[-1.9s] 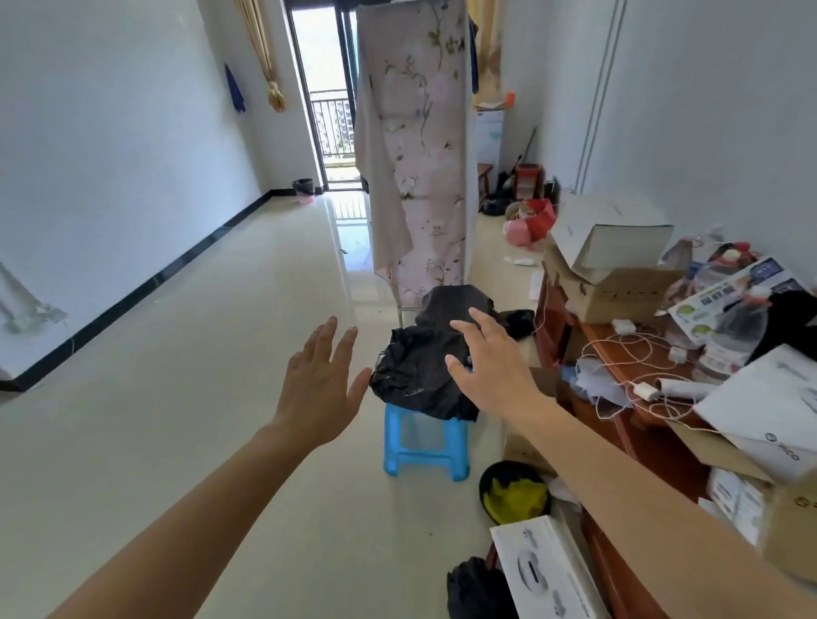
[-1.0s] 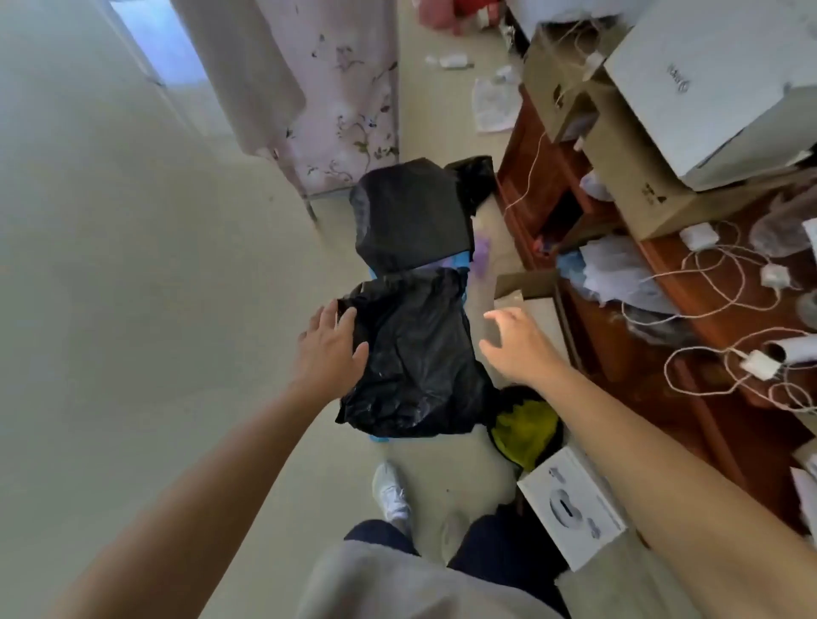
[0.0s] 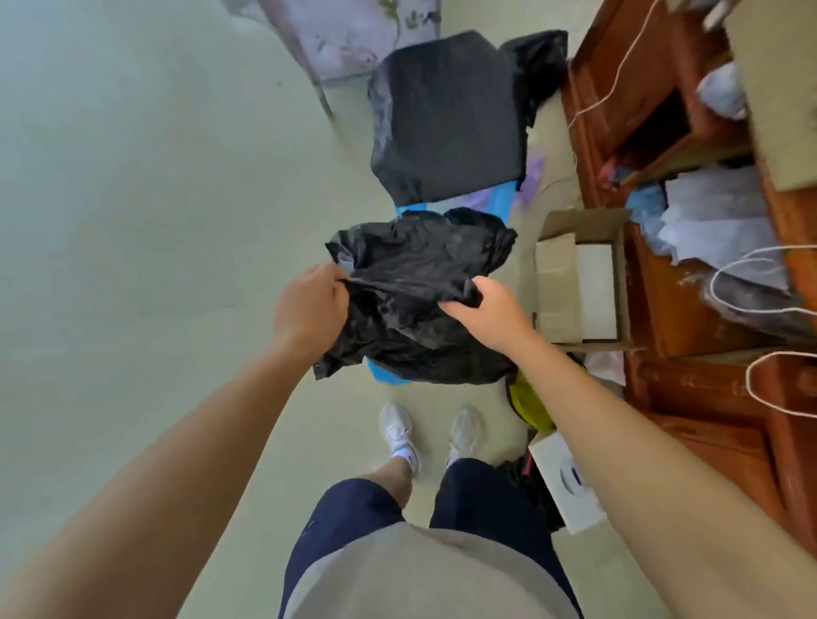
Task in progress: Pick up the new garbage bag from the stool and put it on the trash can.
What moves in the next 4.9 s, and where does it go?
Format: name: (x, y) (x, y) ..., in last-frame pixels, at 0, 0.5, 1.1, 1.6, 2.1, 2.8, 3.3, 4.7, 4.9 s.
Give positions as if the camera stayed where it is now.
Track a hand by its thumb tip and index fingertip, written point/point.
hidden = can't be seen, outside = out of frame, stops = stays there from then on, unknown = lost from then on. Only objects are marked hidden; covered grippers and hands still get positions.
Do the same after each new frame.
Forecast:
black garbage bag (new): (415, 300) (131, 174) outside outside outside outside outside outside outside
left hand: (333, 280)/(339, 274) outside outside outside outside outside outside unknown
right hand: (440, 299)/(459, 306) (75, 48)/(87, 9) outside outside outside outside outside outside outside

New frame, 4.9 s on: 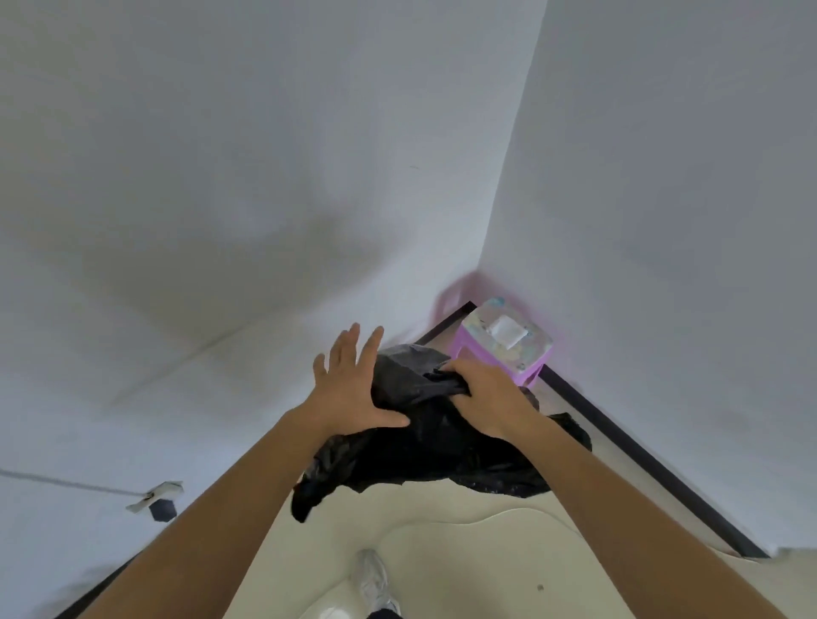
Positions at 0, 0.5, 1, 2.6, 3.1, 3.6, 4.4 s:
black garbage bag (new): (415, 431) (474, 409) (449, 425) (419, 416) (422, 412) stops
teal perforated trash can: (410, 417) (410, 417) (410, 417) (410, 417) (410, 417) (410, 417) (428, 448)
left hand: (402, 409)/(379, 329) (392, 429)/(378, 406) (421, 423)/(418, 431) (377, 389)/(382, 397) (383, 402)/(390, 409) (377, 398)/(380, 396) (396, 402)/(396, 401)
right hand: (452, 394)/(438, 374) (534, 406)/(541, 401) (461, 420)/(459, 414) (437, 387)/(453, 397) (443, 385)/(445, 390) (446, 380)/(449, 388) (467, 399)/(468, 403)

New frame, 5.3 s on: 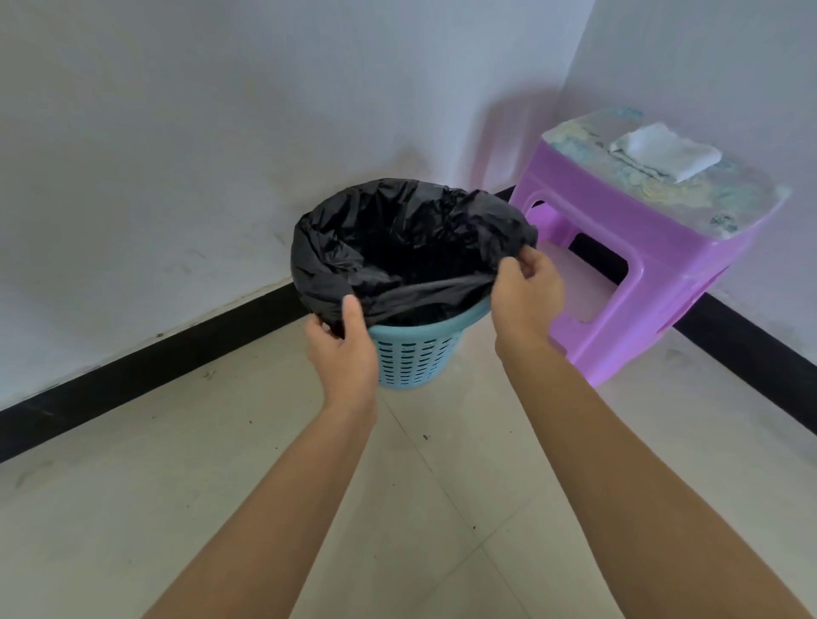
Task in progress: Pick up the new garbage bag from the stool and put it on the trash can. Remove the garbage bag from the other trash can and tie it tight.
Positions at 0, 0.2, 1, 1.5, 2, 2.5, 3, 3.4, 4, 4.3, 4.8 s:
black garbage bag (new): (408, 253) (404, 259) (390, 282) (398, 310) (386, 320) (399, 318) (403, 284) (423, 70) stops
teal perforated trash can: (411, 351) (408, 358) (400, 384) (397, 420) (391, 428) (394, 427) hidden hidden hidden hidden hidden
left hand: (354, 299)/(334, 306) (324, 318)/(323, 312) (294, 342)/(283, 337) (300, 330)/(282, 289) (355, 342)/(356, 318) (316, 301)/(307, 261) (336, 284)/(307, 248) (319, 110)/(274, 69) unknown
right hand: (503, 263)/(505, 248) (501, 319)/(497, 304) (470, 331)/(471, 341) (504, 289)/(501, 294) (423, 308)/(412, 290) (479, 292)/(479, 245) (483, 282)/(496, 239) (489, 121)/(522, 49) unknown

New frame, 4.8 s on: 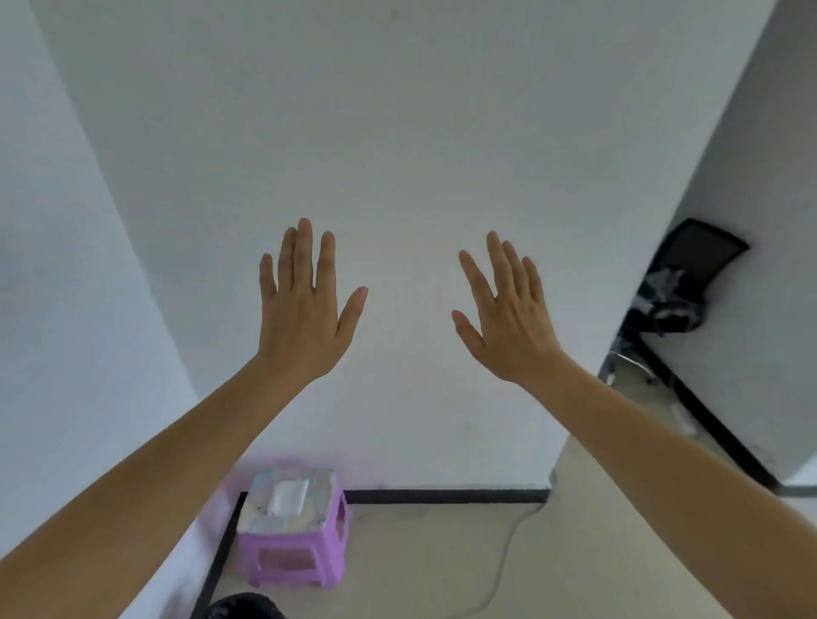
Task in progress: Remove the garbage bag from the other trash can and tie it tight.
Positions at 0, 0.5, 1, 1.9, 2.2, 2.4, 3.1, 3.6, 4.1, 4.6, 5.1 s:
left hand: (358, 289)/(324, 239) outside outside outside outside outside outside outside outside outside outside
right hand: (458, 311)/(470, 255) outside unknown

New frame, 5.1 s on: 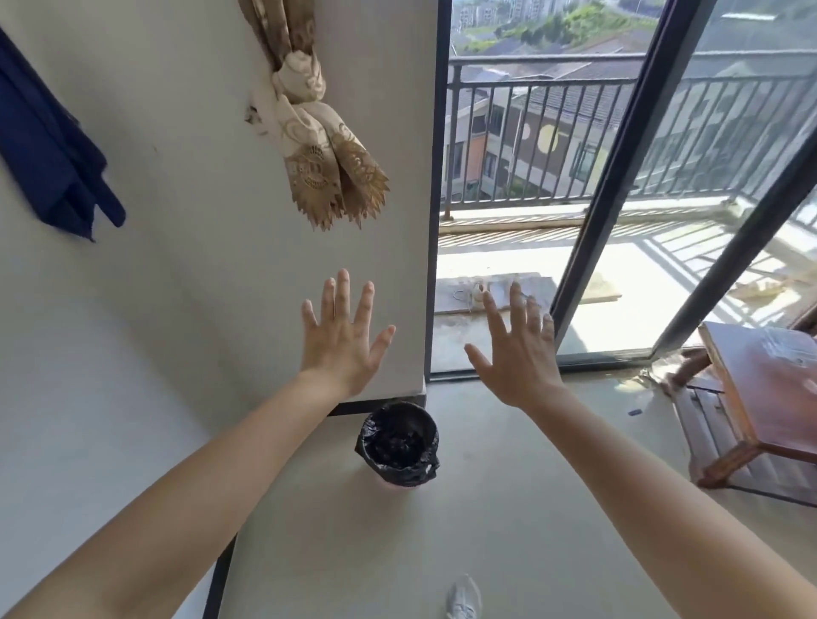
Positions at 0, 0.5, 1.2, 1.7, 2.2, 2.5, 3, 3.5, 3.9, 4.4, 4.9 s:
thin black garbage bag with handles: (398, 443) (398, 443) (398, 443) (400, 441) (394, 441) (400, 431) (398, 436) (408, 412) (412, 411) (415, 425) (411, 431)
left hand: (389, 324)/(364, 279) (384, 315)/(369, 295) (358, 431)/(350, 429) (355, 435)/(367, 442) (362, 420)/(365, 422) (376, 411)/(374, 420) (400, 421)/(404, 413) (382, 396)/(383, 397) (386, 392)/(386, 392) (391, 396)/(389, 399) (397, 405)/(382, 391)
right hand: (467, 346)/(490, 292) (442, 330)/(458, 304) (434, 435)/(444, 428) (445, 447)/(431, 456) (429, 454)/(423, 464) (427, 425)/(425, 429) (417, 423)/(425, 429) (437, 392)/(439, 384) (433, 411)/(454, 395) (453, 398)/(452, 406) (436, 403)/(452, 394)

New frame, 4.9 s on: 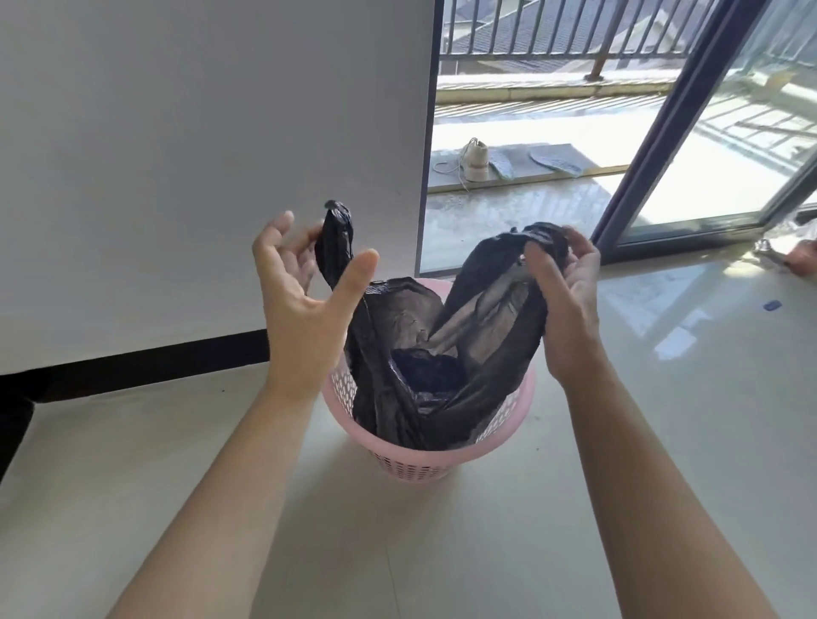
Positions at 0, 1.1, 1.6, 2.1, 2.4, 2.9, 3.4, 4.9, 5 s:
thin black garbage bag with handles: (434, 357) (416, 375) (410, 384) (424, 383) (429, 376) (422, 394) (412, 400) (420, 411) (412, 410)
left hand: (375, 257)/(312, 224) (412, 326)/(404, 332) (371, 290)/(339, 314) (348, 304)/(371, 311) (322, 295)/(332, 318) (424, 360)/(408, 365) (327, 289)/(377, 330) (373, 325)/(406, 343) (361, 319)/(388, 326)
right hand: (523, 241)/(550, 230) (408, 328)/(408, 314) (424, 359)/(439, 356) (470, 332)/(446, 311) (495, 284)/(475, 302) (434, 347)/(451, 363) (429, 367)/(436, 377) (441, 301)/(433, 305) (430, 338)/(425, 341)

